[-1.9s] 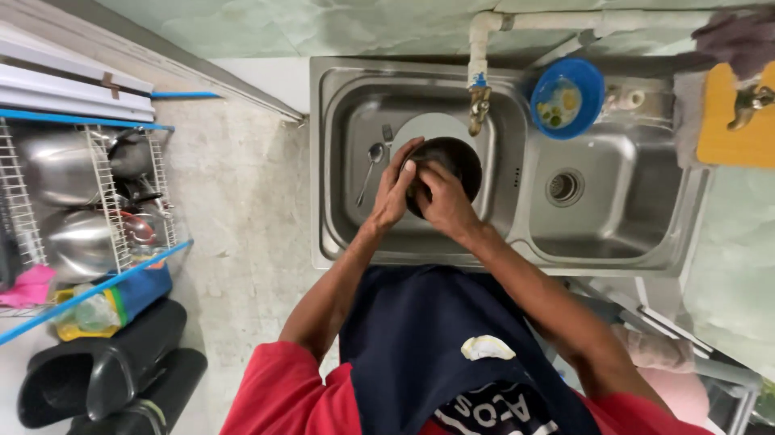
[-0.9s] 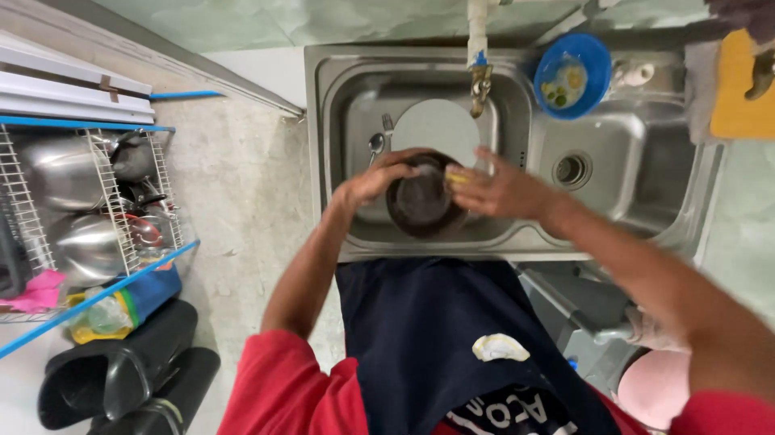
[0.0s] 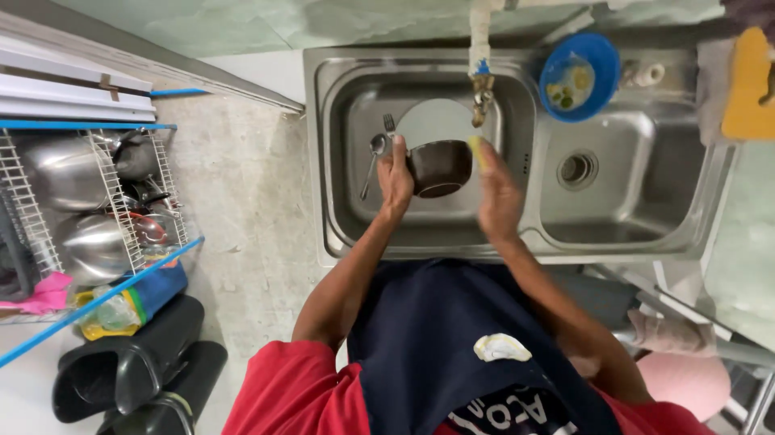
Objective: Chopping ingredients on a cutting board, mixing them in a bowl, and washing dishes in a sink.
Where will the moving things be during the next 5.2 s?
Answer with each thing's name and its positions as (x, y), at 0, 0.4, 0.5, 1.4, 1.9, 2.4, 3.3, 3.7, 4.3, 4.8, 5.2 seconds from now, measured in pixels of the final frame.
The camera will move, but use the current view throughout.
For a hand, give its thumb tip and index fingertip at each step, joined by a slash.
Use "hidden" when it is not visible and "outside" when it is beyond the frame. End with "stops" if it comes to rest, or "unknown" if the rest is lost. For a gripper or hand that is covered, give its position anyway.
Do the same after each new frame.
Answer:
dark brown bowl: (438, 168) (437, 182) (444, 182) (441, 179) (449, 191) (440, 185) (433, 173) (428, 178) (437, 184) (431, 188) (390, 197)
yellow sponge: (477, 150) (457, 153) (481, 154) (490, 163) (462, 155) (442, 166) (458, 162) (451, 166) (459, 152) (454, 162) (484, 193)
left hand: (398, 141)/(409, 165) (410, 150)/(415, 177) (402, 152)/(414, 179) (396, 157)/(411, 169) (436, 158)/(429, 177) (415, 156)/(428, 182) (396, 158)/(420, 167) (391, 158)/(416, 164) (396, 159)/(420, 162) (425, 176)/(424, 179) (414, 207)/(399, 199)
right hand: (479, 173)/(480, 149) (458, 175)/(458, 147) (481, 171)/(473, 151) (487, 169)/(473, 155) (474, 152)/(469, 160) (457, 176)/(450, 149) (455, 189)/(464, 146) (443, 198)/(455, 149) (464, 174)/(453, 147) (461, 171)/(455, 155) (462, 187)/(465, 188)

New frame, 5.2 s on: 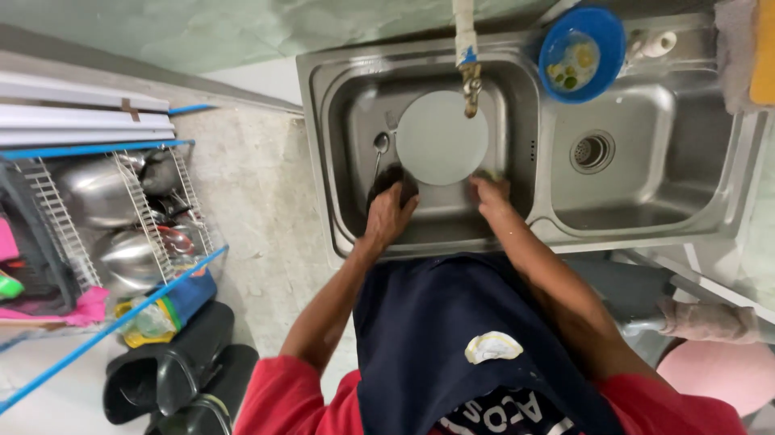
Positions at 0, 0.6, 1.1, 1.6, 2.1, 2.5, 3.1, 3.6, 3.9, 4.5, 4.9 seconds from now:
dark brown bowl: (392, 190) (408, 167) (416, 127) (452, 108) (416, 116) stops
yellow sponge: (494, 179) (497, 145) (552, 172) (590, 207) (537, 177) (431, 139) (401, 139) (446, 182) (412, 201) (426, 197) hidden
white plate: (442, 138) (471, 105) (522, 121) (498, 149) (413, 175) (410, 173) (395, 171) (373, 160) (374, 162) (357, 165) (361, 179)
left hand: (418, 198)/(403, 191) (406, 202)/(387, 211) (435, 167)/(428, 157) (454, 145)/(458, 140) (397, 151)/(431, 147) (401, 156)/(429, 145) (387, 154)/(412, 140) (365, 140)/(399, 134) (396, 184)/(398, 167) (359, 193)/(368, 175) (354, 196)/(360, 188)
right hand: (471, 174)/(474, 174) (477, 145)/(486, 144) (536, 169)/(548, 159) (564, 195)/(578, 191) (513, 175)/(524, 171) (419, 179)/(434, 139) (393, 181)/(405, 134) (455, 188)/(440, 175) (423, 216)/(411, 204) (430, 203)/(416, 197) (431, 218)/(412, 213)

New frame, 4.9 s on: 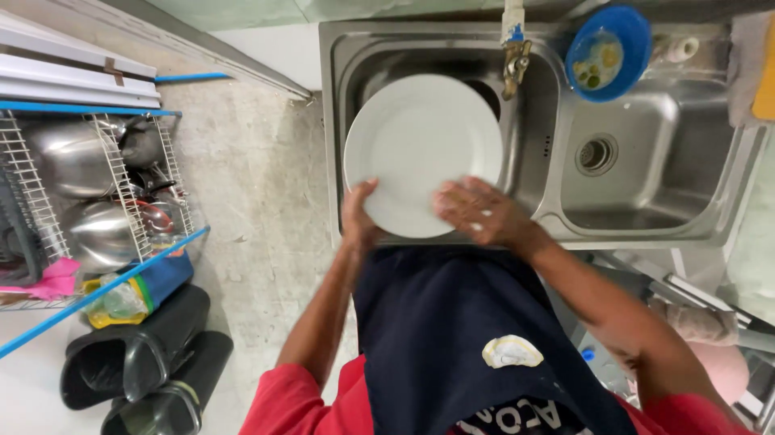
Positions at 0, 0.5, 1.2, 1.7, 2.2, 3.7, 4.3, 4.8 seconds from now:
yellow sponge: hidden hidden hidden (485, 153) (428, 137) (408, 225) (405, 189) (403, 156)
white plate: (424, 155) (432, 150) (437, 153) (434, 161) (445, 168) (428, 166) (447, 166) (437, 165)
left hand: (371, 182)/(375, 174) (394, 194)/(393, 173) (380, 178)/(394, 166) (378, 177)/(395, 159) (400, 179)/(408, 158) (353, 169)/(384, 157) (380, 151)/(400, 147) (383, 162)/(385, 184)
right hand: (457, 209)/(439, 201) (435, 224)/(424, 215) (448, 221)/(432, 209) (473, 180)/(479, 161) (433, 163)/(422, 145) (422, 244)/(402, 213) (486, 175)/(485, 162) (423, 178)/(412, 143)

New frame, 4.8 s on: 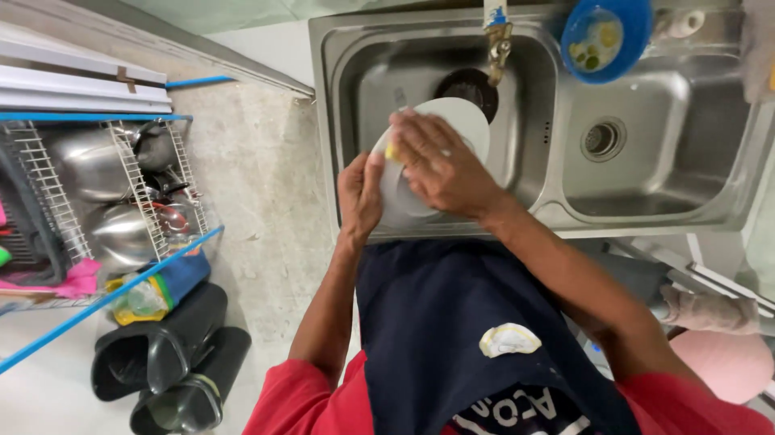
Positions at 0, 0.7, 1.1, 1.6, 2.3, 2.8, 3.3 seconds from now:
yellow sponge: (394, 150) (394, 206) (414, 113) (450, 132) (446, 143) (400, 183) (390, 142)
white plate: (431, 158) (421, 154) (412, 170) (420, 152) (406, 149) (407, 157) (427, 167)
left hand: (376, 157)/(380, 179) (357, 152)/(384, 157) (359, 164)/(380, 180) (368, 160)/(383, 180) (345, 154)/(372, 157) (342, 159)/(370, 164) (380, 161)/(376, 183)
right hand: (415, 171)/(401, 137) (407, 213)/(385, 189) (425, 139)/(409, 100) (449, 153)/(455, 114) (436, 186)/(447, 127) (407, 229)/(401, 164) (409, 152)/(398, 117)

